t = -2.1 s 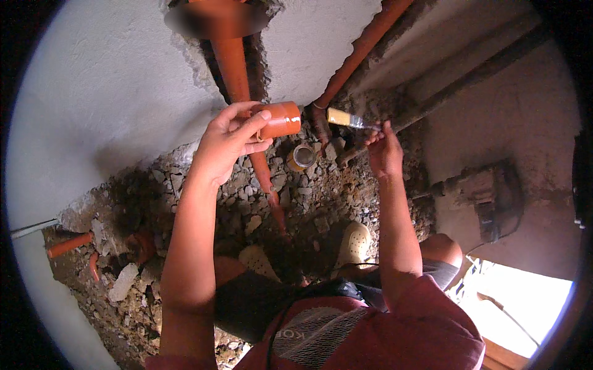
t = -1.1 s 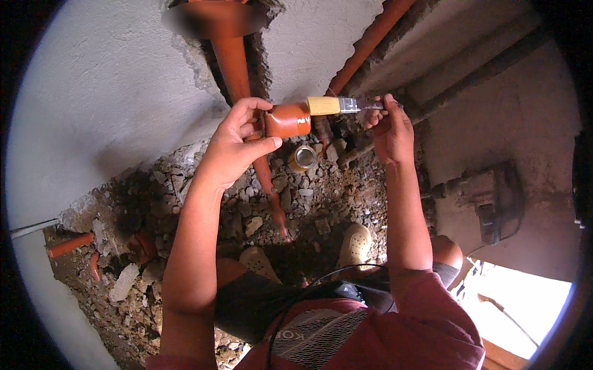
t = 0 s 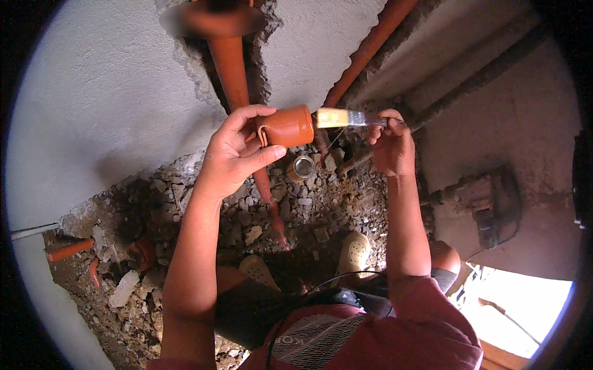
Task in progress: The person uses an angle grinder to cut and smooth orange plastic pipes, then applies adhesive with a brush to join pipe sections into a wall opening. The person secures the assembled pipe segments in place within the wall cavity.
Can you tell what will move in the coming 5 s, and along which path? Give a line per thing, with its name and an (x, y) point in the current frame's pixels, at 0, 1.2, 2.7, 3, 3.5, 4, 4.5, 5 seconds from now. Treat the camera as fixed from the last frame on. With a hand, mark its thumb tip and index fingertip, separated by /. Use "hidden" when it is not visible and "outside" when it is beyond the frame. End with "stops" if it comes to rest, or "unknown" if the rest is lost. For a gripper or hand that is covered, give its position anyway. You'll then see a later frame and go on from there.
short orange pipe piece with crimped end: (285, 128) (284, 121) (294, 125) (298, 128) (299, 130) (269, 114) (248, 104) (249, 103)
paintbrush with yellow bristles: (359, 118) (354, 102) (355, 111) (354, 101) (356, 104) (344, 120) (316, 159) (317, 159)
left hand: (282, 150)/(274, 109) (281, 138)/(272, 105) (285, 149)/(277, 104) (276, 149)/(281, 117) (270, 145)/(289, 129) (271, 136)/(255, 103) (254, 114)/(231, 103) (253, 113)/(234, 103)
right hand: (393, 117)/(377, 112) (399, 96)/(383, 93) (390, 103)/(376, 102) (398, 94)/(383, 94) (391, 90)/(378, 95) (371, 118)/(364, 118) (320, 157)/(321, 152) (324, 156)/(325, 154)

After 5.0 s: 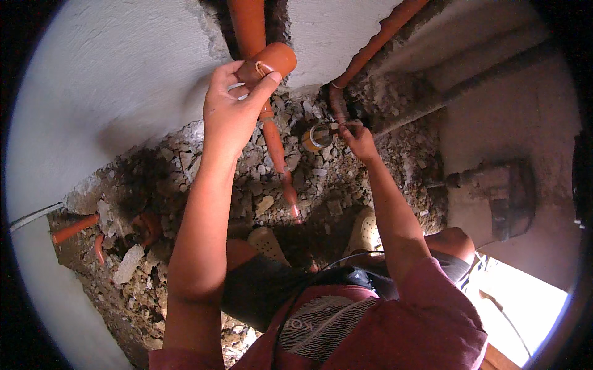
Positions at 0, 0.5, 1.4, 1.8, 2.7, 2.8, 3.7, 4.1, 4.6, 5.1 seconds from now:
short orange pipe piece with crimped end: (269, 65) (271, 67) outside outside outside outside outside outside outside outside
left hand: (274, 75)/(251, 65) (265, 74)/(266, 77) (230, 77)/(248, 79) (238, 80)/(246, 83) (240, 61)/(245, 72) (233, 56)/(236, 70) unknown
right hand: (342, 129)/(342, 127) (317, 113)/(324, 107) (258, 5)/outside outside outside outside unknown

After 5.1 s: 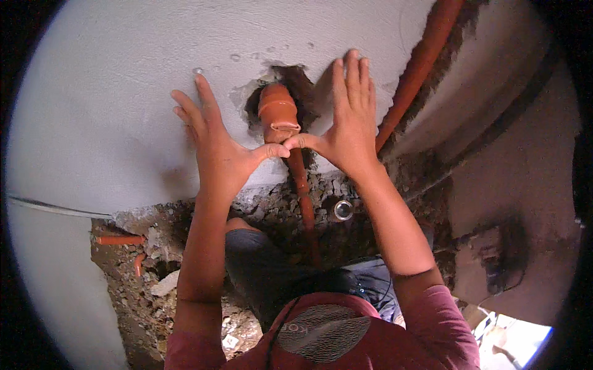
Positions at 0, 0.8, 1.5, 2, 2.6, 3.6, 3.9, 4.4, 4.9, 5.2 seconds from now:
left hand: (286, 151)/(197, 79) (279, 139)/(198, 76) (276, 135)/(202, 75) (274, 137)/(199, 76) (273, 136)/(201, 75) (277, 136)/(201, 76) (269, 133)/(198, 78) stops
right hand: (288, 146)/(343, 61) (352, 206)/(368, 209) (360, 200)/(367, 198) (369, 199)/(373, 202) (356, 216)/(357, 209) (356, 231)/(351, 223) (351, 226)/(350, 221) (355, 228)/(353, 222) (361, 226)/(366, 227) (363, 223)/(366, 224)

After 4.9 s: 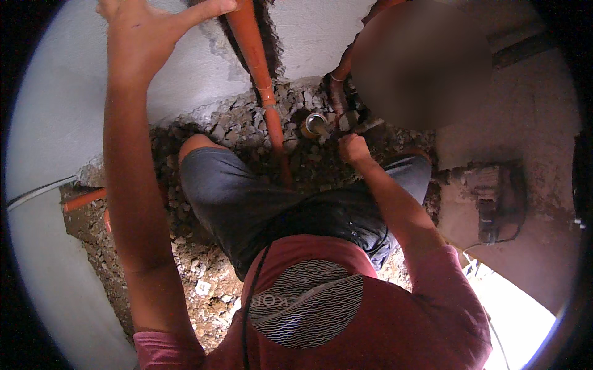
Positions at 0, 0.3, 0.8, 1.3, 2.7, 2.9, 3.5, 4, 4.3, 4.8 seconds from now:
paintbrush with yellow bristles: (334, 136) (334, 131) (345, 129) (331, 137) (255, 27) (256, 22) (295, 8) outside (254, 34) (263, 24)
right hand: (338, 144)/(343, 145) (340, 141)/(343, 143) (350, 140)/(354, 133) (338, 145)/(342, 141) (281, 34)/(267, 36) (283, 30)/(265, 29) (328, 23)/(310, 20) (382, 9)/(360, 9) (292, 47)/(279, 44) (293, 40)/(276, 33)

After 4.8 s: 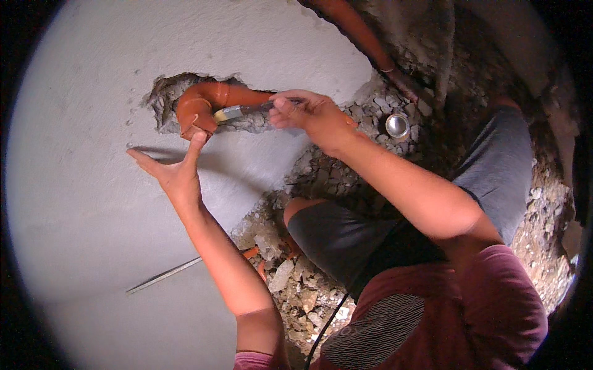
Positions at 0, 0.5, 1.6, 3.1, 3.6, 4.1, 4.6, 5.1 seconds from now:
paintbrush with yellow bristles: (250, 109) (233, 82) (167, 161) (216, 63) (264, 108) (242, 114) (222, 68) (252, 93)
left hand: (205, 134)/(134, 150) (214, 131)/(134, 152) (212, 117)/(144, 155) (215, 125)/(135, 157) (215, 129)/(137, 158) (207, 132)/(136, 158) unknown
right hand: (277, 102)/(270, 102) (261, 61)/(260, 59) (150, 172)/(154, 133) (237, 27)/(239, 30) (292, 90)/(287, 91) (269, 104)/(262, 104) (237, 50)/(244, 57) (278, 72)/(275, 75)

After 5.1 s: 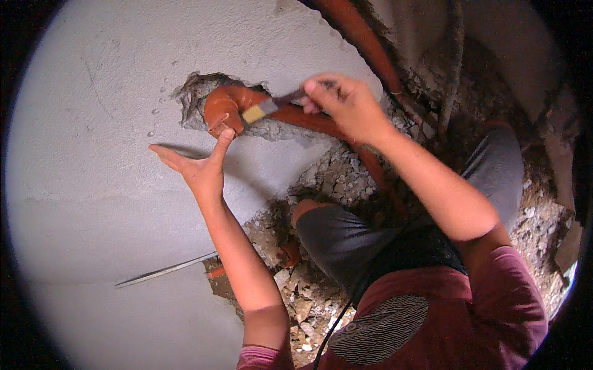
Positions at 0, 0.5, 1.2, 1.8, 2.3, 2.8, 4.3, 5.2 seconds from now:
short orange pipe piece with crimped end: (225, 121) (226, 120) (212, 131) (226, 121) (219, 125) (219, 125) (230, 116) (229, 116)
paintbrush with yellow bristles: (280, 102) (285, 72) (176, 158) (201, 160) (182, 170) (182, 155) (269, 109) (120, 55)
right hand: (306, 85)/(301, 88) (321, 53)/(316, 58) (160, 160)/(166, 143) (194, 164)/(190, 154) (174, 173)/(176, 161) (170, 156)/(171, 145) (297, 92)/(291, 95) (185, 5)/outside

